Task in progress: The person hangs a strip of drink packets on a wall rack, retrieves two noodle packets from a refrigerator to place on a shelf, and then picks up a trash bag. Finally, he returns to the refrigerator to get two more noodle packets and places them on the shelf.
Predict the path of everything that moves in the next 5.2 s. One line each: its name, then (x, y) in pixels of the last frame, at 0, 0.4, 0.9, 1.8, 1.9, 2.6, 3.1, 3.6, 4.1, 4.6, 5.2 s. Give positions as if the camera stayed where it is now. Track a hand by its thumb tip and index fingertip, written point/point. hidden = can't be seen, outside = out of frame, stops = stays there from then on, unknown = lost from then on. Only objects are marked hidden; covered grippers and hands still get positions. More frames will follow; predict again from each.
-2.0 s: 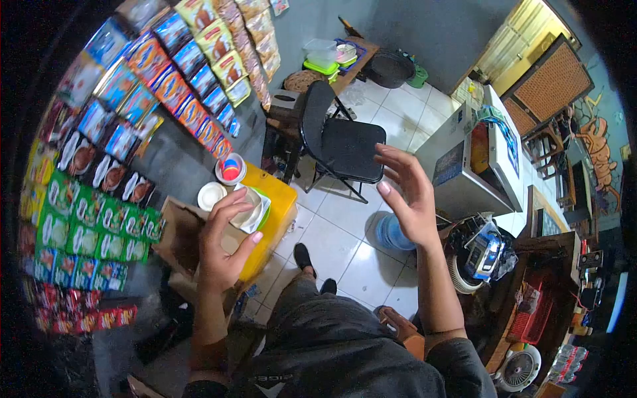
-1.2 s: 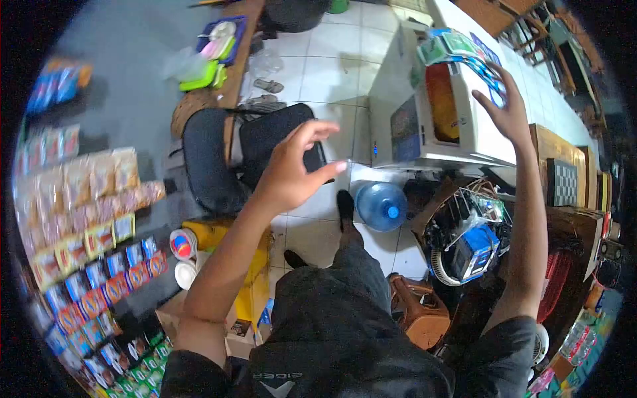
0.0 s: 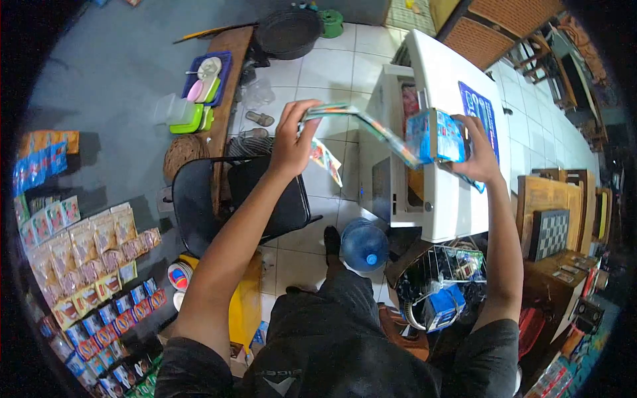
blue Good Day drink packet strip: (438, 137) (320, 155) (213, 304) (217, 370) (211, 370) (197, 395) outside outside outside outside outside
green and white Teajus packet strip: (343, 114) (224, 208) (189, 351) (201, 368) (212, 361) stops
left hand: (319, 119)/(318, 106) (195, 216)/(190, 200) (187, 359)/(176, 357) (194, 363)/(189, 371) (203, 351)/(197, 355) outside outside outside outside outside outside
right hand: (450, 164)/(455, 118) (353, 170)/(335, 112) (200, 308)/(208, 293) (205, 375)/(206, 363) (199, 375)/(201, 363) outside/(196, 394) outside (203, 380)/(212, 382) (233, 383)/(229, 372) outside outside

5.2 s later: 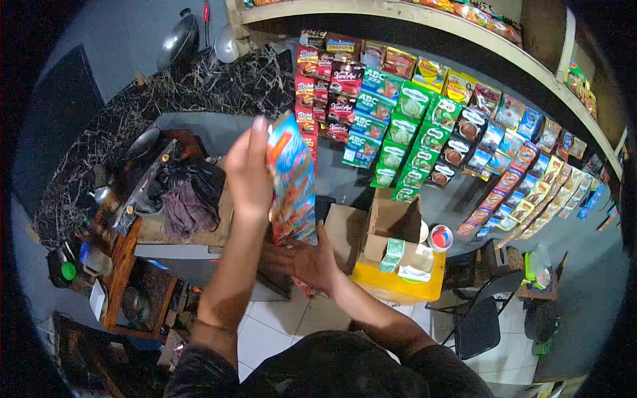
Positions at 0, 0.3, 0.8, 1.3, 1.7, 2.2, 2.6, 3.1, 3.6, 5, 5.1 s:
blue Good Day drink packet strip: (293, 189) (271, 202) (326, 195) (355, 217) (360, 191) (315, 172) (319, 169) (323, 164) (328, 165) (305, 141) (300, 137)
narrow red Kapal Api coffee strip: (321, 90) (321, 90) (321, 90) (321, 90) (321, 90) (321, 90) (318, 86) (332, 79) (339, 80) (350, 99) (350, 99)
left hand: (260, 122)/(272, 147) (191, 180)/(212, 179) (284, 237)/(292, 242) (339, 216)/(336, 198) (325, 199)/(332, 183) (315, 76)/(306, 70) (318, 63)/(317, 67) (327, 59)/(329, 54) (336, 61)/(334, 61) (297, 106)/(304, 83) (283, 144)/(303, 126)
right hand: (314, 222)/(272, 237) (315, 198)/(309, 196) (353, 161)/(377, 152) (356, 195)/(360, 145) (367, 178)/(377, 132) (323, 157)/(348, 121) (325, 155)/(353, 122) (329, 154)/(354, 122) (334, 155)/(357, 124) (313, 127)/(330, 101) (311, 121)/(328, 98)

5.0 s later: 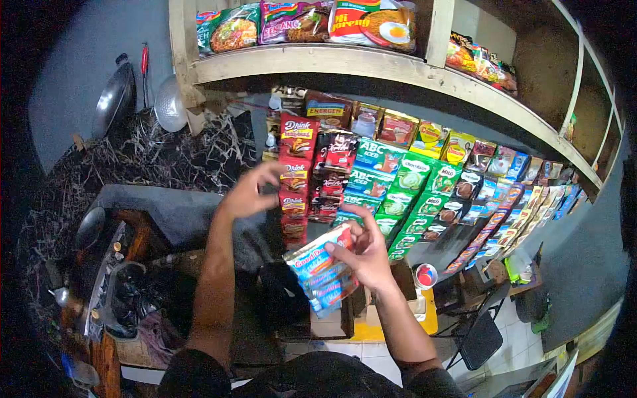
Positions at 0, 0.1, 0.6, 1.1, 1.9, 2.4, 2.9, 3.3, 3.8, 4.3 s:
blue Good Day drink packet strip: (322, 269) (315, 264) (337, 238) (345, 271) (269, 215) (255, 191) (259, 183) (259, 181) (252, 172) (248, 166)
left hand: (283, 202)/(288, 168) (280, 260)/(295, 226) (323, 292)/(322, 270) (270, 250)/(269, 243) (272, 186)/(280, 168) (241, 122)/(241, 107) (244, 106)/(240, 102) (245, 111)/(233, 102) (240, 128)/(229, 124) (233, 114)/(224, 122)
right hand: (329, 248)/(343, 206) (325, 240)/(340, 202) (353, 195)/(364, 171) (421, 269)/(420, 238) (278, 263)/(263, 242) (267, 177)/(268, 155) (277, 146)/(276, 131) (276, 123)/(274, 113) (260, 116)/(258, 111) (249, 153)/(248, 143)

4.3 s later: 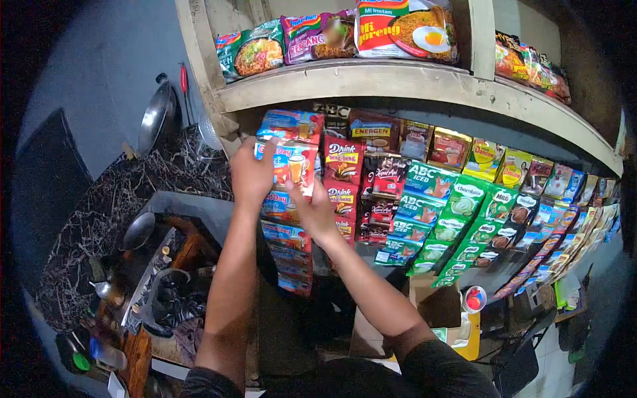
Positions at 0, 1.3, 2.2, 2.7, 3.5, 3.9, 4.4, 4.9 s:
blue Good Day drink packet strip: (288, 194) (297, 183) (308, 186) (297, 192) (302, 195) (301, 204) (301, 187) (301, 187)
red Drink Beng-Beng packet strip: (341, 194) (341, 194) (335, 208) (333, 200) (333, 202) (340, 211) stops
left hand: (270, 139)/(262, 147) (298, 134)/(294, 125) (301, 149)/(311, 133) (297, 145)/(309, 132) (304, 155)/(311, 131) (305, 164)/(306, 133) (382, 260)/(388, 247) (383, 345)/(386, 340)
right hand: (286, 183)/(286, 171) (301, 146)/(301, 143) (331, 147)/(336, 140) (331, 144)/(334, 137) (330, 155)/(336, 132) (360, 170)/(365, 152) (440, 264)/(442, 257) (437, 341)/(448, 334)

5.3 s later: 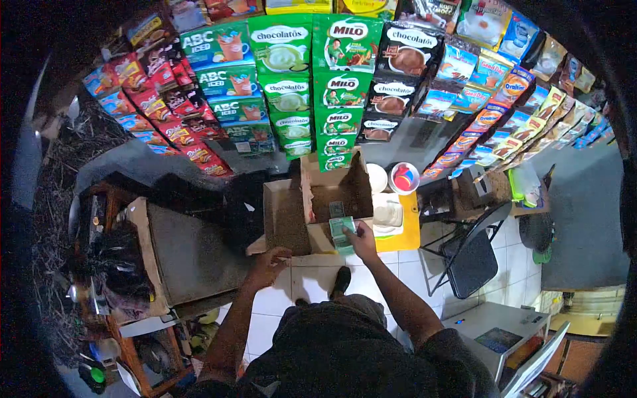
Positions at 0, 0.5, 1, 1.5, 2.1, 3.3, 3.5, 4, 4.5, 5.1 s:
green and white Teajus packet strip: (341, 229) (349, 247) (366, 364) (484, 325) (488, 343) (520, 290) (518, 283) (536, 273) (550, 238) (543, 248)
left hand: (288, 263)/(289, 253) (272, 288)/(275, 278) (322, 309)/(302, 274) (366, 287)/(366, 285) (484, 347)/(483, 339) (511, 280)/(518, 259) (504, 267)/(517, 243) (515, 233)/(519, 230) (549, 224)/(556, 221) (537, 224)/(547, 217)
right hand: (344, 229)/(347, 227) (365, 233)/(365, 224) (403, 361)/(399, 338) (517, 359)/(518, 346) (491, 326)/(496, 312) (537, 290)/(530, 284) (546, 278)/(539, 278) (570, 279)/(567, 274) (563, 236)/(569, 226) (553, 237)/(549, 222)

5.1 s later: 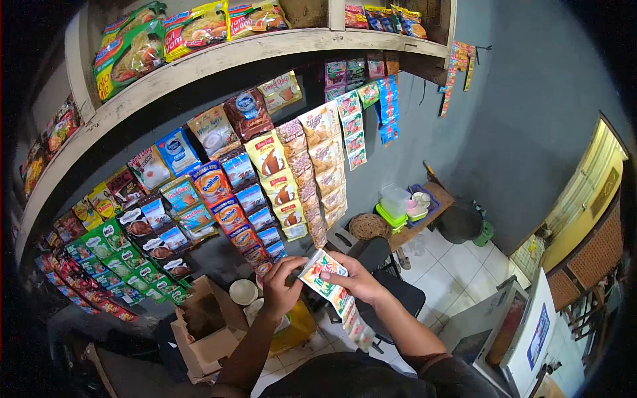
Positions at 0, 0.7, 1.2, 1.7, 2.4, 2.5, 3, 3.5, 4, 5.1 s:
green and white Teajus packet strip: (333, 289) (345, 261) (393, 203) (385, 159) (386, 126) (382, 122) (348, 134) (354, 141) (351, 138) (350, 137)
left hand: (303, 274)/(306, 261) (301, 239)/(306, 227) (359, 171)/(366, 159) (366, 120)/(374, 112) (349, 93)/(351, 87) (343, 93)/(342, 85) (340, 91)/(336, 85) (347, 97)/(348, 90) (347, 105)/(343, 100) (298, 317)/(292, 310)
right hand: (321, 275)/(315, 262) (356, 270)/(354, 252) (428, 221)/(418, 208) (417, 177)/(408, 167) (415, 118)/(404, 111) (405, 108)/(395, 100) (364, 108)/(359, 100) (365, 108)/(367, 92) (363, 109)/(362, 97) (359, 253)/(353, 247)

